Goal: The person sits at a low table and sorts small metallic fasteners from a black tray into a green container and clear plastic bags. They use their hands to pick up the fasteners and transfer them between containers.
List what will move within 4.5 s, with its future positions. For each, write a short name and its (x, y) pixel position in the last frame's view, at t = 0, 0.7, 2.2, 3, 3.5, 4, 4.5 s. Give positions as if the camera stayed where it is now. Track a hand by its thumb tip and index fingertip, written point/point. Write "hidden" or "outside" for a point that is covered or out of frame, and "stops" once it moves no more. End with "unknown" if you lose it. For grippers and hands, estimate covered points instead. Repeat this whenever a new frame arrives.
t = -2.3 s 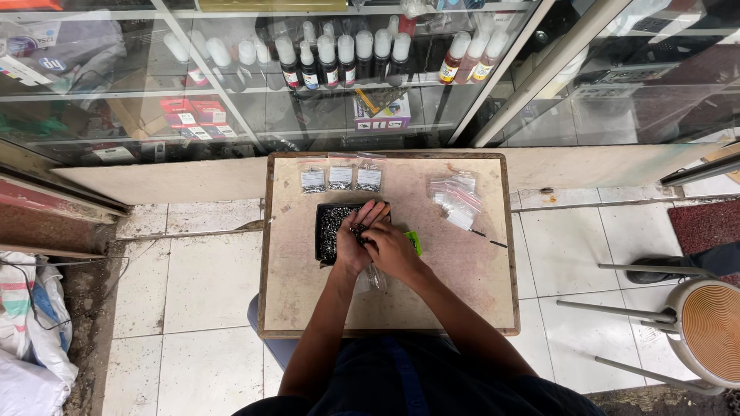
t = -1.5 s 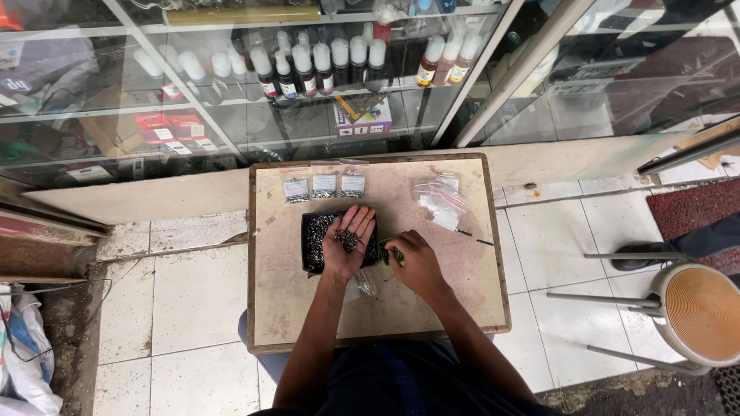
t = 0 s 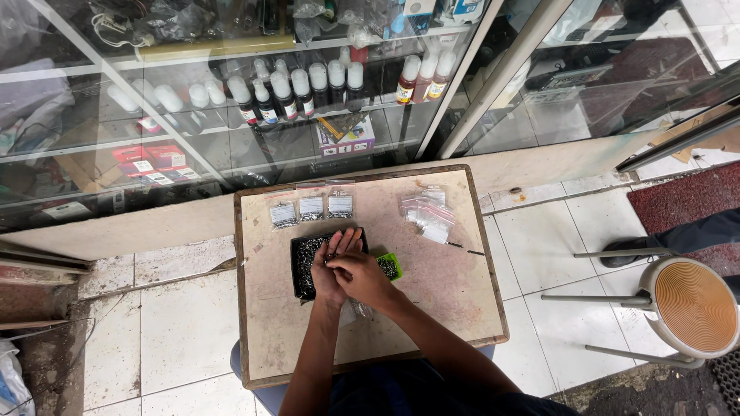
right hand: (335, 269)/(327, 262) (361, 261)/(356, 253) (347, 262)/(346, 256) (370, 268)/(371, 264) (341, 267)/(339, 262) stops

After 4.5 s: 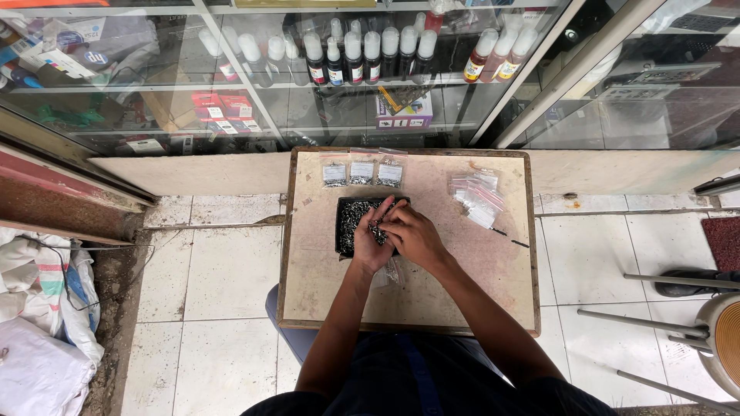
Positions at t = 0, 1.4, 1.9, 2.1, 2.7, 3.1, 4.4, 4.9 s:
left hand: (372, 208)/(392, 197) (371, 208)/(394, 198) (369, 208)/(393, 197) (366, 206)/(394, 196) (358, 205)/(392, 196) stops
right hand: (385, 229)/(381, 227) (383, 234)/(379, 224) (383, 234)/(385, 231) (379, 236)/(375, 225) (385, 225)/(383, 219) (421, 237)/(417, 228) (438, 241)/(440, 227) (460, 287)/(462, 267)

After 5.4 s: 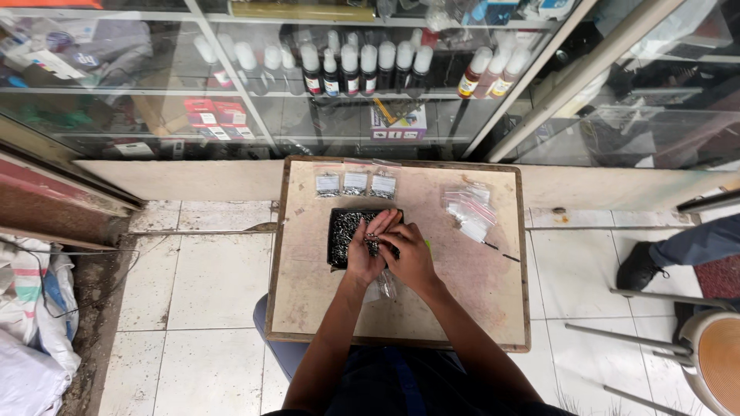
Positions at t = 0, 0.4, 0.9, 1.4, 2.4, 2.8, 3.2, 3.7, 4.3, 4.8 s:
left hand: (363, 218)/(388, 210) (363, 219)/(388, 211) (356, 219)/(389, 210) (354, 217)/(385, 209) (381, 218)/(378, 243) (363, 210)/(373, 244) (362, 218)/(366, 236) (372, 221)/(397, 209) (363, 219)/(398, 207) (364, 219)/(401, 209)
right hand: (380, 242)/(379, 236) (380, 237)/(379, 236) (376, 241)/(372, 238) (394, 232)/(393, 228) (407, 267)/(417, 234) (407, 267)/(419, 235) (411, 258)/(418, 237) (397, 244)/(392, 238) (393, 242)/(388, 237) (386, 246)/(386, 243)

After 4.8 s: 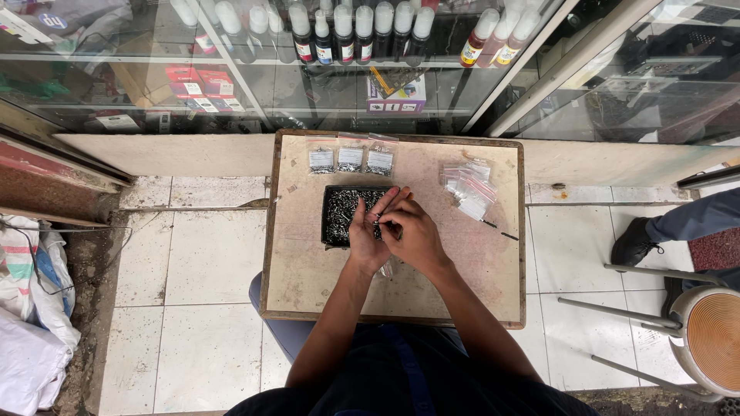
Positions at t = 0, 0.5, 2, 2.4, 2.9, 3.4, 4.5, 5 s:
handful of small metal fasteners: (376, 229) (373, 229) (378, 227) (373, 224) (372, 222) (380, 223) (359, 219) (356, 219)
left hand: (359, 198)/(397, 188) (355, 200)/(392, 187) (353, 198)/(389, 186) (346, 198)/(379, 184) (346, 197)/(378, 182) (353, 196)/(389, 184) (342, 194)/(359, 190) (371, 194)/(370, 223)
right hand: (382, 226)/(382, 223) (376, 231)/(380, 225) (392, 232)/(388, 229) (408, 233)/(404, 224) (399, 231)/(398, 224) (404, 224)/(398, 215) (427, 236)/(432, 220) (405, 247)/(419, 214)

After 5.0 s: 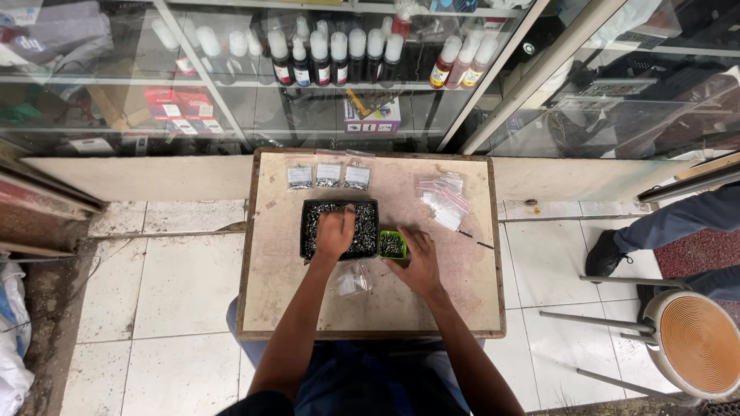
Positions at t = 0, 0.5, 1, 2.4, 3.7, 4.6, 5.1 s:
handful of small metal fasteners: (335, 231) (332, 229) (352, 230) (355, 231) (357, 231) (357, 232) hidden
left hand: (349, 205)/(349, 235) (312, 200)/(323, 213) (333, 205)/(359, 198) (330, 207)/(362, 195) (330, 205)/(367, 195) (339, 209)/(354, 217) (360, 208)/(367, 204)
right hand: (384, 257)/(397, 224) (383, 260)/(398, 227) (365, 240)/(362, 233) (403, 242)/(401, 242) (377, 243)/(371, 235) (412, 227)/(408, 214) (448, 257)/(444, 250)

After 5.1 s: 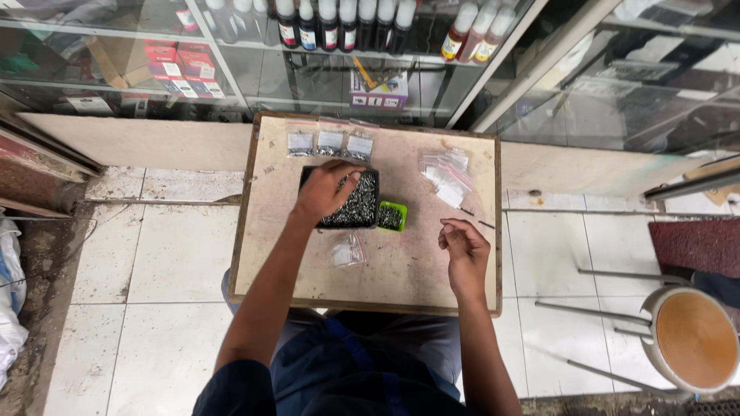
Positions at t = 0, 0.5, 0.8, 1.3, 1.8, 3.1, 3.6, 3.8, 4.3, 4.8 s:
left hand: (359, 172)/(367, 170) (347, 199)/(351, 177) (363, 214)/(371, 193) (359, 200)/(363, 199) (317, 170)/(331, 160) (320, 171)/(352, 164) (322, 171)/(357, 165) (324, 172)/(359, 166) (325, 172)/(357, 162) (315, 173)/(352, 162)
right hand: (446, 228)/(443, 221) (435, 245)/(430, 239) (424, 251)/(419, 244) (416, 257)/(410, 252) (413, 255)/(407, 249) (396, 198)/(395, 192) (358, 199)/(353, 191) (358, 200)/(358, 197) (357, 203)/(359, 199) (390, 204)/(393, 202)

